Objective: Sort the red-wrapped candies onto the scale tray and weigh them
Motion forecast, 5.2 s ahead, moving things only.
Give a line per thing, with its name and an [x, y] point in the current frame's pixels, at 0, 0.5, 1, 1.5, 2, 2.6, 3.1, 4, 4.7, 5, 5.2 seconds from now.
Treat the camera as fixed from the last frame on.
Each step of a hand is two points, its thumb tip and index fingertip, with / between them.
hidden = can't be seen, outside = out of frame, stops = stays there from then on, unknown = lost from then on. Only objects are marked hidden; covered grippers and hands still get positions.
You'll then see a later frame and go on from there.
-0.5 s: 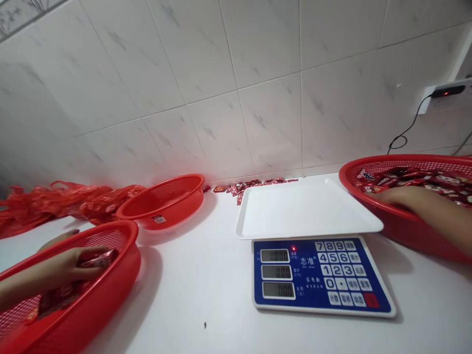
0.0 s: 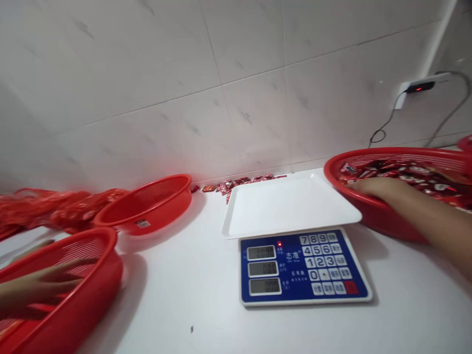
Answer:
slim dark red candy with silver ends: hidden [299, 155] [275, 171] [276, 181] [270, 171] [281, 196] [281, 196] [281, 196] [281, 196] hidden hidden
small orange-red candy packet: hidden [307, 169] [287, 189] [298, 213] [298, 213] [298, 213] [285, 198] [274, 183] [278, 205] stops
pale pink and orange candy packet: hidden [323, 179] [303, 196] [304, 199] [304, 189] [304, 184] [297, 183] [298, 189] [297, 188] [296, 188] [291, 189]
red candy packet with white round logo: hidden hidden [302, 169] [301, 173] [305, 168] [311, 161] [310, 161] [308, 166] [308, 166] [307, 167] [304, 168]
right hand: [344, 179]/[349, 188] [307, 156]/[311, 150] [282, 181]/[287, 174] [283, 184]/[290, 180] [285, 178]/[286, 176] [294, 173]/[297, 161] [293, 172]/[296, 157] [293, 178]/[293, 161] [293, 180]/[294, 161] stops

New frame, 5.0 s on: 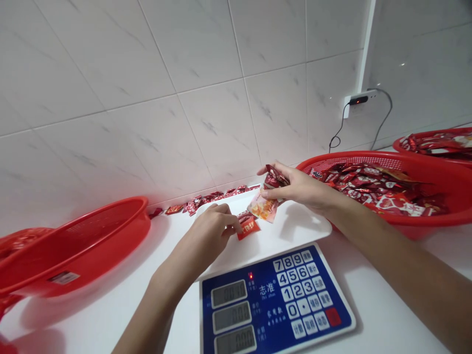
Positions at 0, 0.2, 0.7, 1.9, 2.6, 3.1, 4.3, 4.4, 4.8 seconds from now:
small orange-red candy packet: [248, 227] [248, 227] hidden hidden [231, 218] stops
pale pink and orange candy packet: [263, 206] [259, 207] [239, 213] [240, 211] [250, 230] stops
red candy packet with white round logo: [273, 181] [270, 183] [258, 190] [260, 190] [260, 195] [248, 200] [249, 202] [247, 202] [237, 201]
left hand: [233, 226]/[239, 242] [240, 226]/[248, 234] [245, 204]/[239, 205] [239, 206]/[225, 200] [254, 209]/[246, 206] [254, 210]/[244, 203] [248, 215]/[244, 206] [249, 208]/[240, 210] [252, 208]/[244, 208]
right hand: [260, 199]/[259, 176] [261, 201]/[259, 178] [244, 204]/[247, 185] [246, 210]/[250, 191] [238, 191]/[248, 191] [243, 206]/[248, 187] [245, 204]/[250, 189] [245, 206]/[251, 189] [241, 208]/[246, 195]

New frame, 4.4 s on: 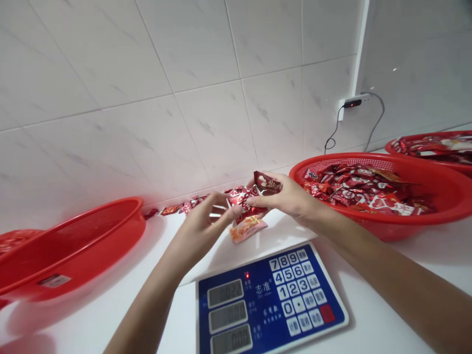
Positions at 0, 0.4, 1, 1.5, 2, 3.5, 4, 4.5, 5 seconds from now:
red candy packet with white round logo: [244, 202] [234, 200] [229, 203] [236, 202] [233, 196] [236, 204] [232, 201] hidden hidden
maroon candy packet with white label: [267, 183] [263, 186] [261, 193] [267, 186] [259, 198] [270, 178] [249, 208] [243, 206] [243, 204]
left hand: [246, 207]/[238, 209] [249, 207]/[241, 208] [250, 211]/[243, 213] [231, 196]/[237, 215] [232, 198]/[230, 205] [238, 211]/[228, 214] [252, 211]/[234, 219] [246, 211]/[235, 220] [242, 208]/[234, 216]
right hand: [243, 205]/[248, 189] [238, 207]/[243, 194] [232, 216]/[238, 207] [241, 194]/[242, 196] [242, 185]/[237, 204] [253, 176]/[254, 184] [234, 199]/[236, 201] [238, 211]/[239, 206] [239, 207]/[239, 204]

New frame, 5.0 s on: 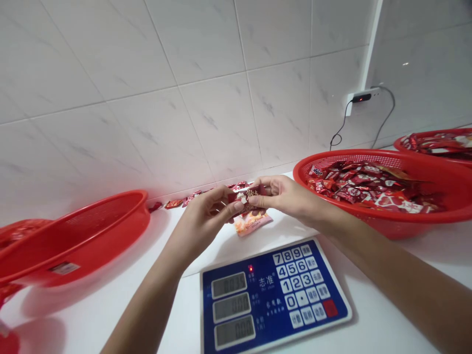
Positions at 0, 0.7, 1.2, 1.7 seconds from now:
left hand: [246, 202]/[237, 210] [239, 201]/[233, 214] [231, 197]/[232, 206] [248, 202]/[241, 193]
right hand: [242, 202]/[243, 198] [245, 195]/[237, 197] [249, 182]/[240, 197] [246, 201]/[246, 183]

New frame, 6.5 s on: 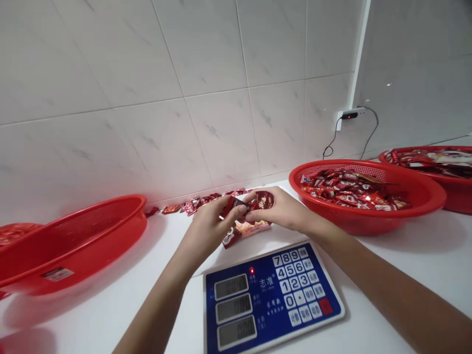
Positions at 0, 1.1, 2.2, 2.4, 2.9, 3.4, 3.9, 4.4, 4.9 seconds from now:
small black and red candy: [241, 205] [246, 199] [248, 209] [246, 207] [249, 222] stops
maroon candy packet with white label: [262, 202] [271, 185] [271, 189] [270, 190] [272, 182] [257, 207] [247, 208] [247, 204] [244, 202]
left hand: [246, 203]/[238, 218] [229, 198]/[234, 197] [248, 208]/[239, 208] [245, 208]/[238, 208] [246, 202]/[241, 199] [264, 211]/[253, 222] [247, 201]/[242, 207] [241, 198]/[242, 206] [244, 198]/[232, 189]
right hand: [242, 221]/[241, 208] [248, 204]/[246, 195] [251, 207]/[247, 203] [252, 203]/[249, 200] [246, 181]/[260, 190] [232, 220]/[233, 209] [244, 215]/[244, 212] [245, 212]/[250, 199] [247, 205]/[244, 192]

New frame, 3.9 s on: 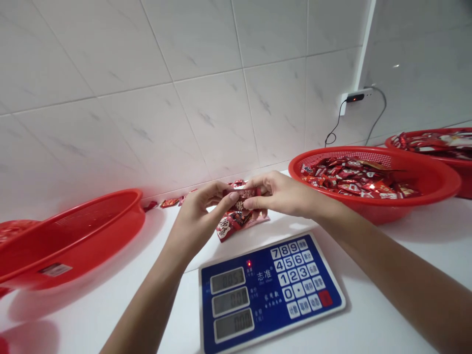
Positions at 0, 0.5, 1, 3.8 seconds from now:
left hand: [242, 192]/[238, 198] [235, 189]/[237, 197] [238, 188]/[226, 179] [263, 232]/[256, 195]
right hand: [240, 206]/[240, 203] [241, 203]/[246, 189] [242, 196]/[239, 182] [320, 187]/[322, 186]

